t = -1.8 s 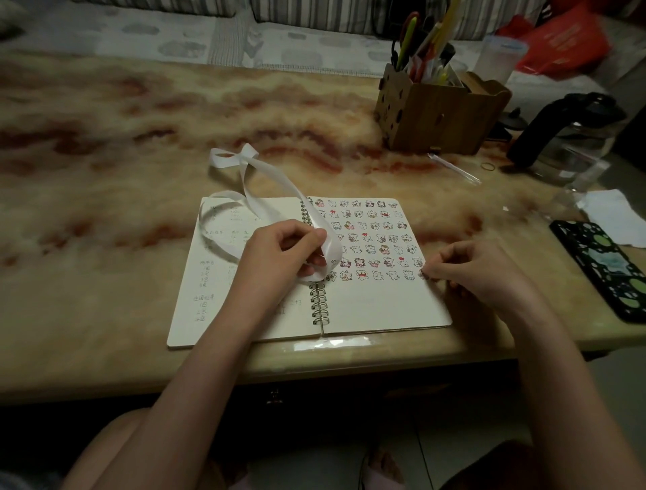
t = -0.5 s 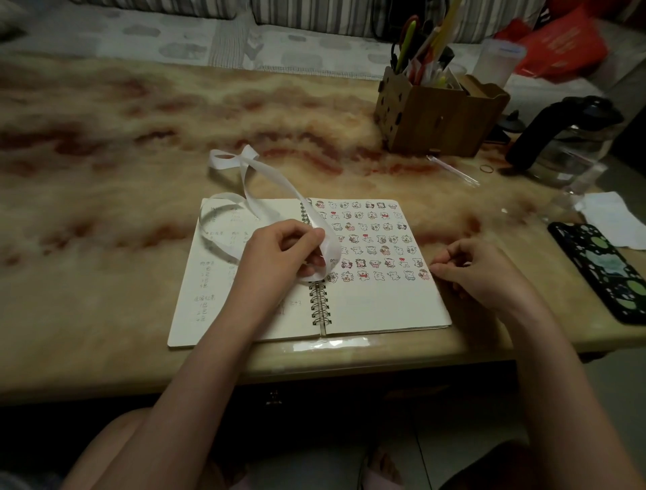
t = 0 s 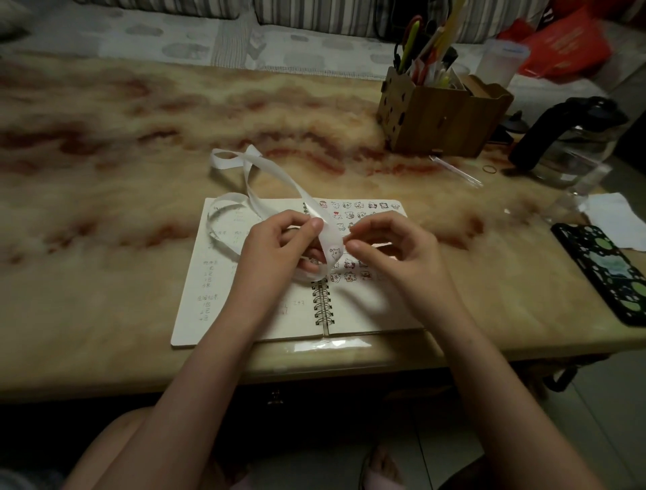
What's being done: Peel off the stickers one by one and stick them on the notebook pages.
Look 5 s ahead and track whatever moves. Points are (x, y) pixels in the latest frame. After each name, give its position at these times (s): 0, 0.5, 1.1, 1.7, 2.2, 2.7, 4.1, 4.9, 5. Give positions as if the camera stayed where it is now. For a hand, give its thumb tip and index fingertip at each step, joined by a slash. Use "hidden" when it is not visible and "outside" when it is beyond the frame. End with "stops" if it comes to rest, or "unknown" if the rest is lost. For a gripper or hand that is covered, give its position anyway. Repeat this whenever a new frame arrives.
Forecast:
small cartoon sticker: (336, 254) (339, 252) (338, 251) (337, 251) (334, 251) (339, 270) (338, 292) stops
left hand: (318, 221)/(322, 228) (322, 219)/(331, 229) (331, 237)/(336, 241) (331, 238)/(334, 245) (328, 236)/(333, 244) (317, 230)/(322, 239) (317, 229)/(321, 240) (313, 225)/(318, 231) (314, 224)/(318, 231)
right hand: (348, 246)/(354, 233) (340, 252)/(344, 244) (342, 248)/(344, 244) (343, 248)/(343, 246) (341, 249)/(342, 247) (342, 269)/(344, 268) (334, 287)/(340, 290) (346, 280)/(345, 274) (348, 268)/(348, 265)

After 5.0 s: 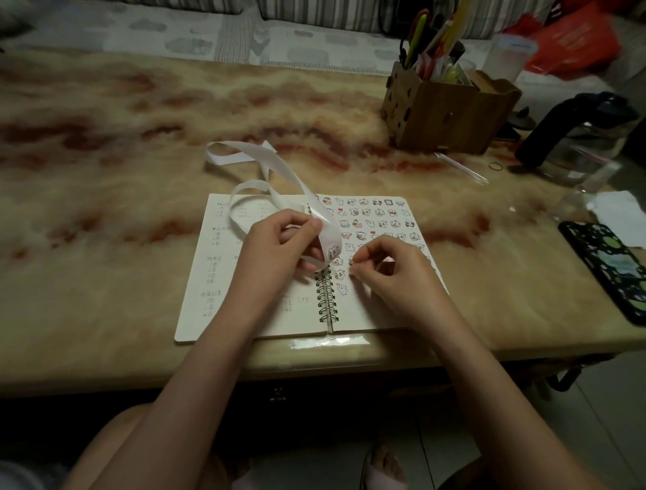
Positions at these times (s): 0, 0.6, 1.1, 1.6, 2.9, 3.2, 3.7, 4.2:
small cartoon sticker: (333, 252) (341, 247) (342, 249) (341, 250) (358, 289) stops
left hand: (318, 220)/(322, 228) (327, 222)/(335, 234) (335, 234)/(340, 242) (335, 233)/(339, 244) (321, 228)/(325, 237) stops
right hand: (352, 265)/(352, 262) (346, 244)/(346, 236) (347, 245)/(347, 240) (346, 246)/(349, 245) (359, 281)/(359, 283) (357, 281)/(360, 284) stops

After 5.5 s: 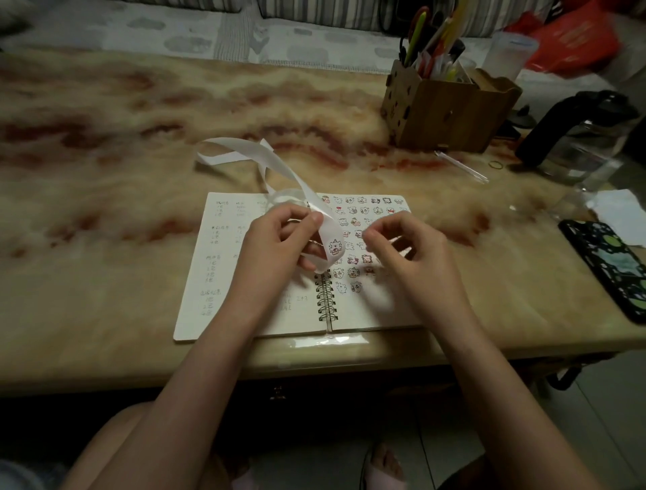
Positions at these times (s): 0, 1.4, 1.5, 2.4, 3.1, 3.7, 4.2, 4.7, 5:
small cartoon sticker: (335, 247) (341, 248) (346, 240) (373, 285) stops
left hand: (318, 215)/(322, 221) (331, 232)/(334, 238) (327, 231)/(331, 237) (325, 231)/(329, 238) (325, 231)/(329, 238) (325, 231)/(329, 238) (324, 226)/(328, 232) (317, 218)/(322, 224) (321, 217)/(322, 225)
right hand: (362, 234)/(366, 237) (346, 247)/(350, 245) (352, 241)/(355, 240) (373, 278)/(375, 281) (371, 279)/(374, 281) (373, 281)/(382, 268) (370, 274)/(380, 271) (375, 280)/(382, 273) (373, 236)/(377, 240)

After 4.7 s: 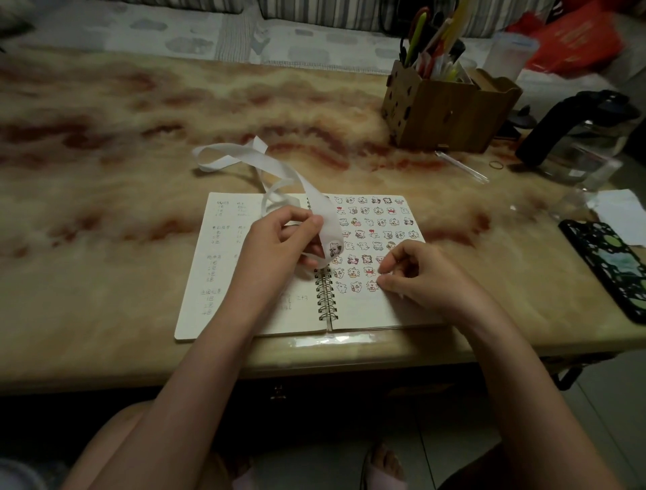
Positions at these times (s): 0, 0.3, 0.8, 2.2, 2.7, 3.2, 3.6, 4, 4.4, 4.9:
small cartoon sticker: (335, 250) (342, 248) (348, 247) (343, 250) (388, 272) (391, 283) stops
left hand: (318, 218)/(322, 224) (322, 217)/(322, 225) (333, 223)/(340, 239) (336, 235)/(340, 241) (326, 230)/(332, 238) stops
right hand: (376, 279)/(382, 272) (373, 236)/(377, 240) (351, 244)/(352, 237) (346, 247)/(349, 248) (386, 268)/(388, 271) (390, 277)/(389, 281) (390, 278)/(389, 281) (389, 279)/(387, 282) (381, 281)/(392, 274) (376, 284)/(396, 267)

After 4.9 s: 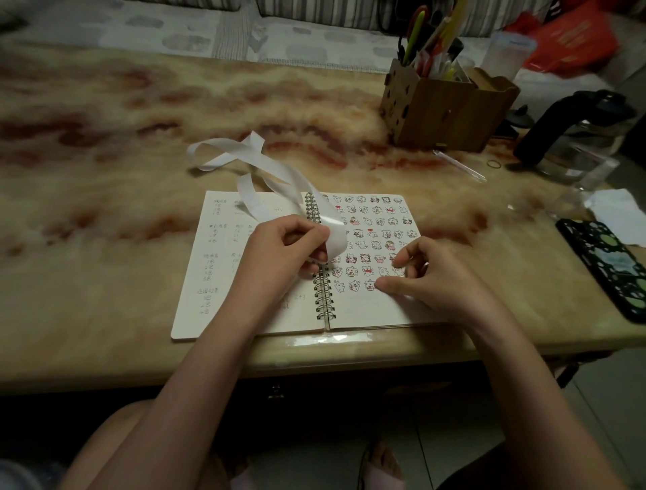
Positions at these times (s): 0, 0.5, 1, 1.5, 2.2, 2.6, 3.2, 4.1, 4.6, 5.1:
small cartoon sticker: hidden hidden (337, 250) (343, 247) (350, 244) (350, 245) (355, 241) (405, 281) stops
left hand: (324, 229)/(329, 236) (324, 227)/(329, 236) (322, 219)/(327, 226) (324, 214)/(329, 217) (342, 231)/(347, 236) (343, 234)/(346, 238) (332, 229)/(336, 239) stops
right hand: (374, 283)/(394, 266) (371, 276)/(394, 265) (396, 258)/(397, 253) (348, 248)/(357, 235) (355, 240)/(354, 236) (353, 242)/(355, 239) (358, 240)/(362, 240) (403, 275)/(404, 279) stops

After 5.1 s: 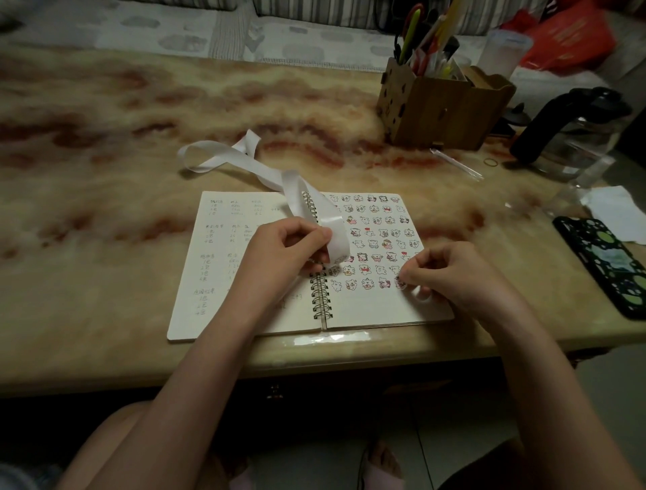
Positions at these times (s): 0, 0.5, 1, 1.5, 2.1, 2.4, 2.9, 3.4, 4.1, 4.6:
long white sticker backing strip: (292, 182) (292, 182) (292, 182) (291, 182) (287, 187) (286, 187) (291, 190) (296, 192) (301, 192) (311, 191)
small cartoon sticker: hidden hidden hidden hidden (339, 253) (340, 249) (343, 249) (347, 248) (350, 247) (358, 238)
left hand: (327, 231)/(333, 242) (327, 230)/(333, 241) (327, 230)/(332, 241) (327, 230)/(333, 241) (324, 222)/(329, 231) (322, 219)/(327, 227) (325, 217)/(334, 227) (340, 233)/(345, 241) (342, 233)/(348, 240) (331, 229)/(336, 239)
right hand: (399, 277)/(400, 280) (395, 280)/(404, 274) (388, 277)/(406, 265) (393, 283)/(407, 267) (394, 269)/(407, 264) (402, 233)/(405, 238) (345, 250)/(346, 245) (350, 245)/(351, 238) (352, 245)/(355, 240) (357, 241)/(364, 242)

